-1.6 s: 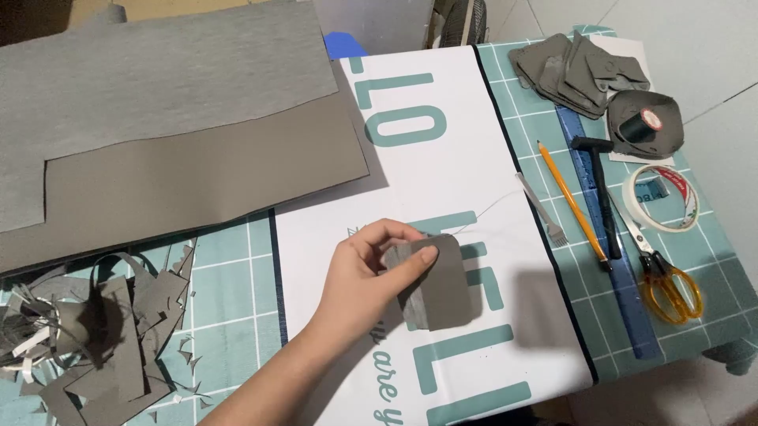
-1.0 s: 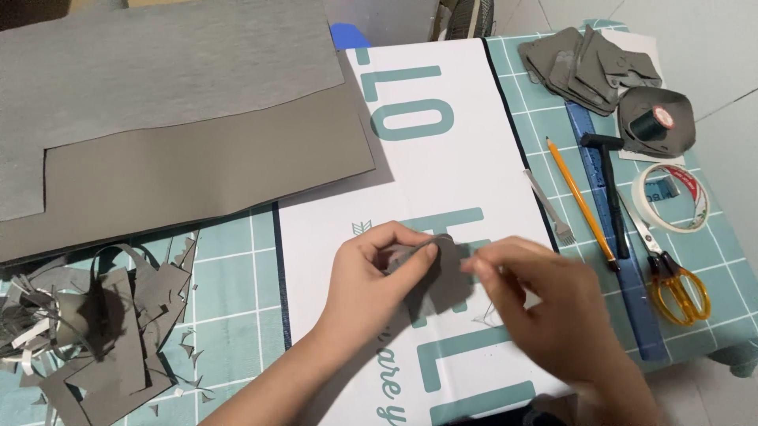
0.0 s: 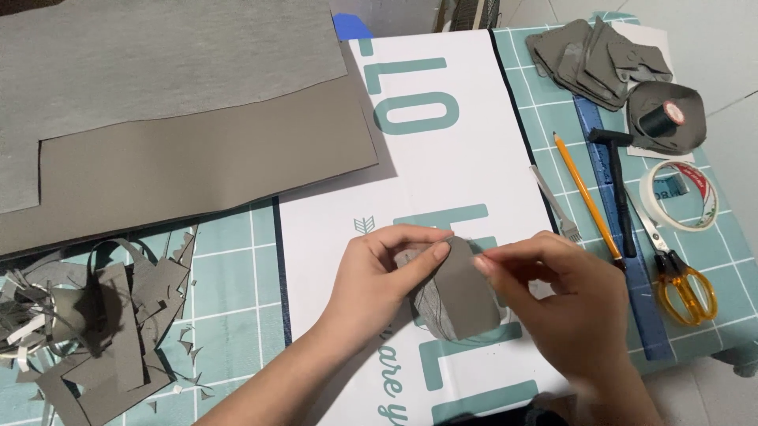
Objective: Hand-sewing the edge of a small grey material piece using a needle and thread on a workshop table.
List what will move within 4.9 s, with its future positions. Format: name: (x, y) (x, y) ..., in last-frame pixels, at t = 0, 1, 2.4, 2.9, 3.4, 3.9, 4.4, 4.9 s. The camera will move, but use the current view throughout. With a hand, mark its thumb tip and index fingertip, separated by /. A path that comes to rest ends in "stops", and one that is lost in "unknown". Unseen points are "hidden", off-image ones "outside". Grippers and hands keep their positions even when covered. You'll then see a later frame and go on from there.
small grey rounded leather piece: (454, 292) (446, 272) (399, 223) (395, 220) (426, 232) (451, 263) (457, 265) (453, 285)
sewing needle with dark thread: (476, 257) (463, 253) (452, 243) (439, 242) (458, 253) (470, 249) (470, 248) (468, 258)
left hand: (447, 249)/(452, 238) (436, 253)/(446, 252) (437, 258)/(450, 246) (427, 247)/(439, 238) (442, 258)/(449, 260) (460, 264)/(469, 264) (454, 261)/(453, 254) (453, 257)/(460, 264)
right hand: (486, 265)/(491, 256) (468, 264)/(475, 265) (458, 252)/(453, 242) (443, 256)/(441, 247) (459, 269)/(457, 260) (473, 252)/(471, 244) (477, 220)/(482, 223) (465, 234)/(485, 234)

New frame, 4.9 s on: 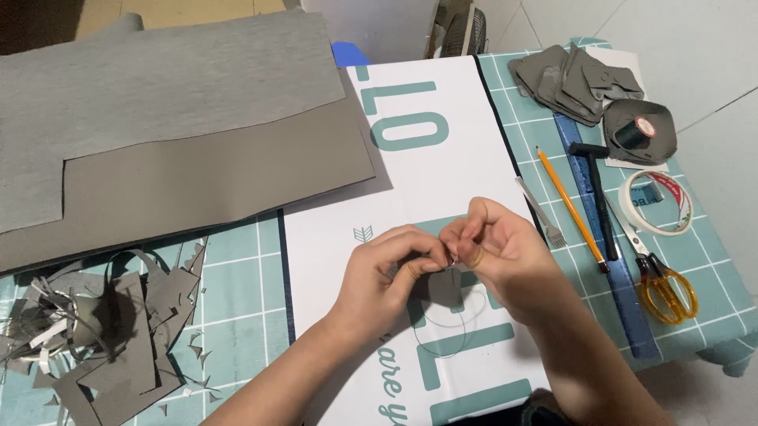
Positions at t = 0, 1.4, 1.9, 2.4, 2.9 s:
small grey rounded leather piece: (442, 282) (432, 328) (477, 309) (472, 315) (453, 301)
sewing needle with dark thread: (455, 258) (459, 255) (514, 214) (598, 160) (715, 169)
left hand: (441, 256)/(448, 262) (446, 267)/(450, 269) (452, 272)/(452, 251) (456, 272)/(465, 259) (450, 276)/(461, 245)
right hand: (452, 236)/(470, 235) (453, 252)/(478, 249) (520, 201)/(517, 208) (564, 198)/(586, 179) (671, 179)/(709, 160)

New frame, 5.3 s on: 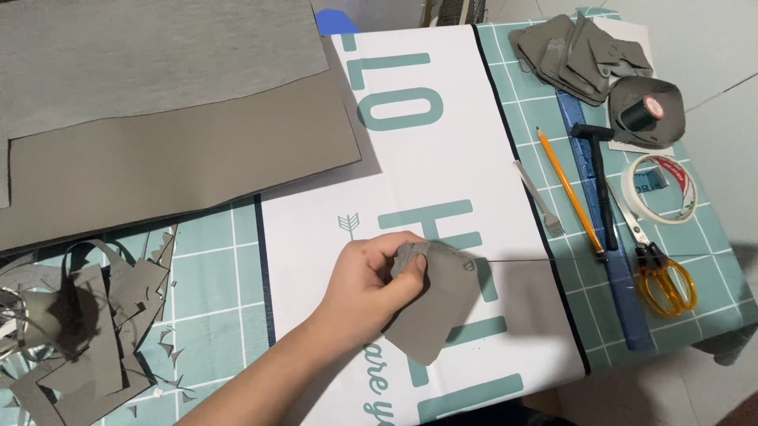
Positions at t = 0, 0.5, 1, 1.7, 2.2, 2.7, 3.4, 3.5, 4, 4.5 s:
small grey rounded leather piece: (436, 301) (436, 310) (440, 290) (436, 286) (451, 306) (434, 291) (438, 268) (437, 269) (434, 276) (435, 277)
sewing needle with dark thread: hidden hidden hidden (473, 275) (461, 271) (462, 262) (535, 247) (508, 260) (467, 269) (464, 257)
left hand: (420, 261)/(434, 278) (436, 272)/(438, 292) (424, 254)/(445, 260) (452, 280)/(472, 270) (439, 258)/(450, 272) (451, 275)/(459, 251) (431, 253)/(440, 240) stops

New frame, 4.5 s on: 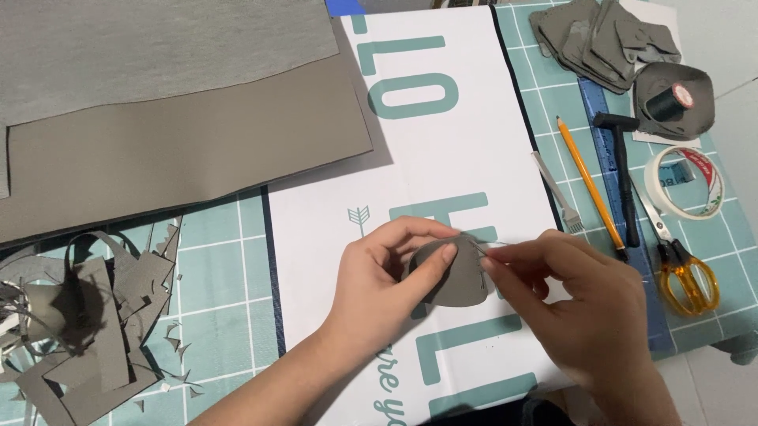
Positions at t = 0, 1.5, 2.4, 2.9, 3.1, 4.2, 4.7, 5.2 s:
small grey rounded leather piece: (452, 273) (414, 251) (466, 287) (461, 301) (460, 308) (455, 289) (447, 278) (463, 255)
sewing needle with dark thread: (482, 252) (459, 248) (471, 250) (473, 250) (466, 264) (632, 250) (556, 257) (492, 263)
left hand: (449, 250)/(459, 238) (447, 250)/(443, 261) (464, 266)/(454, 252) (459, 259)/(456, 266) (462, 260)/(461, 263) (451, 252)/(448, 257) (439, 243)/(433, 238) (435, 236)/(444, 225)
right hand: (492, 265)/(496, 257) (469, 256)/(460, 247) (486, 250)/(479, 255) (486, 254)/(479, 240) (471, 268)/(475, 260) (605, 249)/(616, 258) unknown

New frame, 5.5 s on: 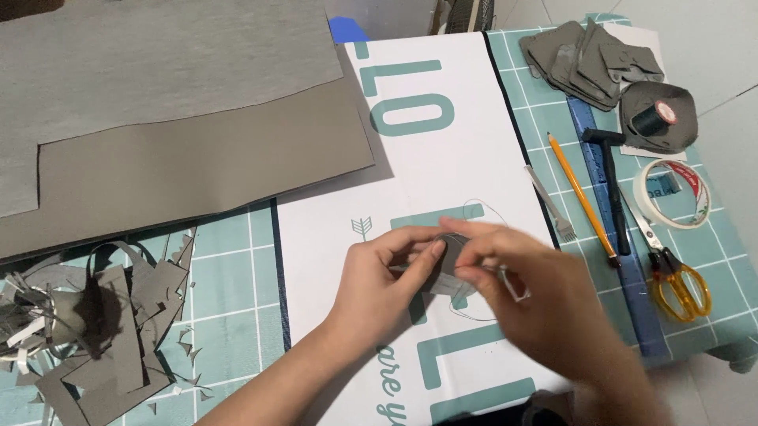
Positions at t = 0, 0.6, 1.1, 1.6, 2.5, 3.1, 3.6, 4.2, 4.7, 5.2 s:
small grey rounded leather piece: (450, 265) (451, 267) (458, 267) (443, 239) (442, 249) (452, 260) (450, 265) (446, 246) (446, 250) (442, 253)
sewing needle with dark thread: (457, 270) (449, 288) (489, 240) (537, 244) (423, 304) (474, 250) (457, 241) (452, 241) (455, 250) (466, 248)
left hand: (438, 247)/(450, 237) (436, 237)/(441, 238) (437, 240)/(448, 229) (415, 228)/(421, 213) (430, 234)/(421, 220) (428, 234)/(431, 226) (431, 238)/(433, 230) (427, 246)/(436, 241) (426, 256)/(444, 249) (447, 265)/(454, 266)
right hand: (470, 270)/(473, 280) (460, 286)/(458, 290) (503, 245)/(498, 232) (542, 250)/(538, 245) (431, 306)/(428, 318) (487, 257)/(475, 249) (468, 254)/(466, 239) (460, 252)/(460, 242) (466, 261)/(464, 250) (472, 244)/(467, 246)

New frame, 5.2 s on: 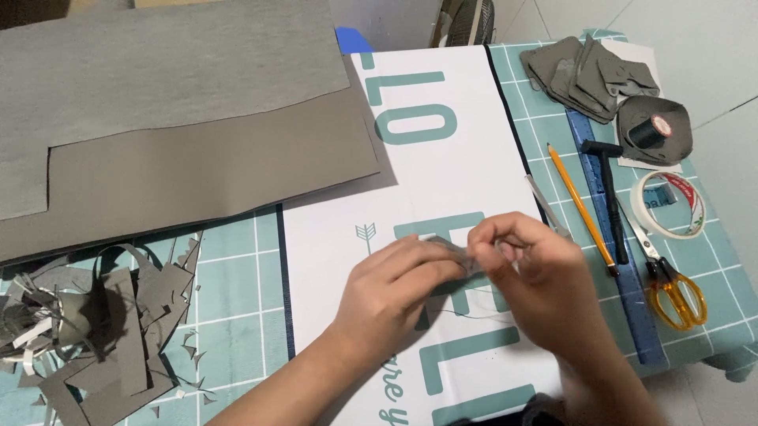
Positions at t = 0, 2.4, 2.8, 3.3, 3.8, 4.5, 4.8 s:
small grey rounded leather piece: (448, 258) (475, 302) (473, 289) (473, 293) (449, 309) (384, 298) (387, 296)
sewing needle with dark thread: (470, 253) (709, 201) (485, 274) (488, 280) (502, 270) (452, 269) (450, 269)
left hand: (453, 269)/(460, 271) (450, 257)/(471, 253) (447, 252)/(468, 241) (460, 264)/(463, 269) (439, 246)/(452, 261) (420, 258)/(437, 264) (421, 259)/(438, 264)
right hand: (476, 249)/(471, 252) (736, 187)/(701, 186) (484, 290)/(490, 290) (489, 294)/(491, 292) (511, 276)/(478, 247) (469, 274)/(467, 268) (467, 279)/(468, 264)

